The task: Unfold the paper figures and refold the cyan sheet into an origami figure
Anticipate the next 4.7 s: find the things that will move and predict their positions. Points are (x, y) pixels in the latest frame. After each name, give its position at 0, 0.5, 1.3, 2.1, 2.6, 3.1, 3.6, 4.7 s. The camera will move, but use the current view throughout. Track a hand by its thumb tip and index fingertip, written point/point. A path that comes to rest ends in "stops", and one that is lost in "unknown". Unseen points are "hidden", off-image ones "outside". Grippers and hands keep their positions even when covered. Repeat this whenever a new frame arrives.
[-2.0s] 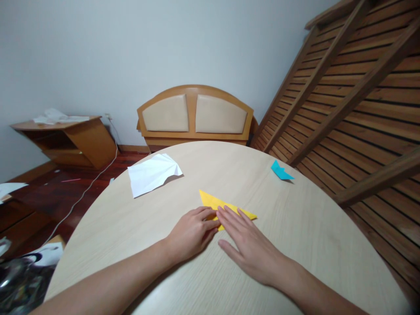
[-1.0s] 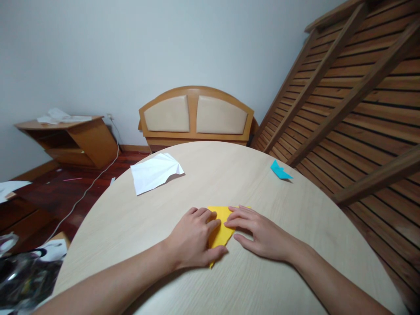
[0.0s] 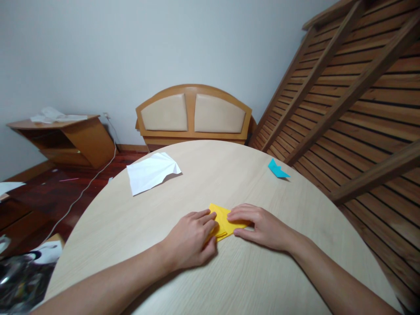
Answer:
yellow origami paper: (223, 222) (222, 220) (228, 213) (213, 215) (217, 235) (218, 241) (218, 243) (226, 232)
left hand: (214, 240)/(219, 235) (221, 236)/(215, 232) (208, 218)/(221, 203) (206, 206)/(210, 194) (214, 223)/(222, 208) (211, 228)/(227, 219) (209, 231)/(228, 222) (213, 213)/(218, 209)
right hand: (234, 231)/(225, 224) (232, 223)/(225, 224) (227, 215)/(234, 191) (235, 221)/(217, 210) (232, 205)/(229, 196) (237, 206)/(229, 202) (234, 207)/(228, 211) (231, 205)/(232, 212)

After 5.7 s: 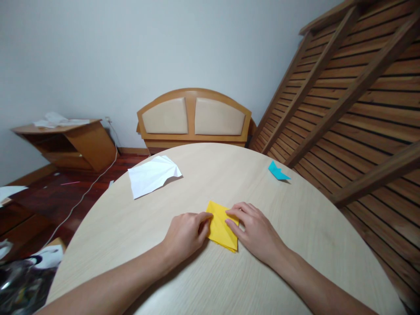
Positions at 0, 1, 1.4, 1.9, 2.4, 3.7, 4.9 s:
yellow origami paper: (223, 227) (222, 221) (223, 221) (223, 214) (219, 210) (223, 224) (227, 228)
left hand: (207, 223)/(212, 220) (217, 236)/(214, 236) (211, 222)/(214, 220) (214, 228)/(220, 217) (220, 237)/(226, 217) (216, 252)/(225, 222) (218, 248)/(223, 237)
right hand: (227, 219)/(224, 216) (227, 230)/(225, 232) (234, 221)/(237, 226) (220, 247)/(213, 218) (226, 244)/(222, 214) (240, 227)/(228, 227) (231, 225)/(227, 214)

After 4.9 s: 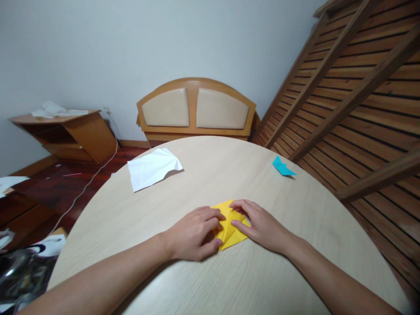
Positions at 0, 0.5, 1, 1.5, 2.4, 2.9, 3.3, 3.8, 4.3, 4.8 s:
yellow origami paper: (229, 224) (230, 223) (229, 222) (228, 221) (228, 220) (227, 220) (223, 217) stops
left hand: (219, 244)/(224, 233) (222, 241)/(234, 234) (221, 238)/(233, 230) (220, 239)/(233, 229) (224, 236)/(228, 225) (223, 235)/(225, 219) (219, 232)/(221, 206) (214, 218)/(215, 201) (210, 217)/(213, 205) (208, 217)/(211, 214)
right hand: (233, 221)/(230, 209) (234, 217)/(234, 217) (229, 241)/(225, 211) (235, 235)/(227, 211) (231, 217)/(227, 210) (230, 207)/(226, 204) (223, 206)/(221, 202) (234, 213)/(225, 207) (237, 216)/(231, 215) (236, 210)/(233, 212)

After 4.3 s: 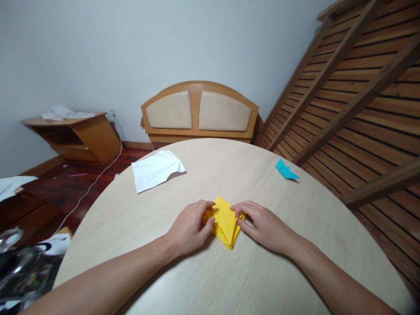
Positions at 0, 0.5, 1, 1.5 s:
left hand: (212, 219)/(216, 208) (210, 220)/(213, 217) (211, 221)/(221, 217) (209, 213)/(213, 214)
right hand: (239, 219)/(233, 218) (239, 213)/(235, 215) (238, 218)/(231, 214) (231, 212)/(231, 215)

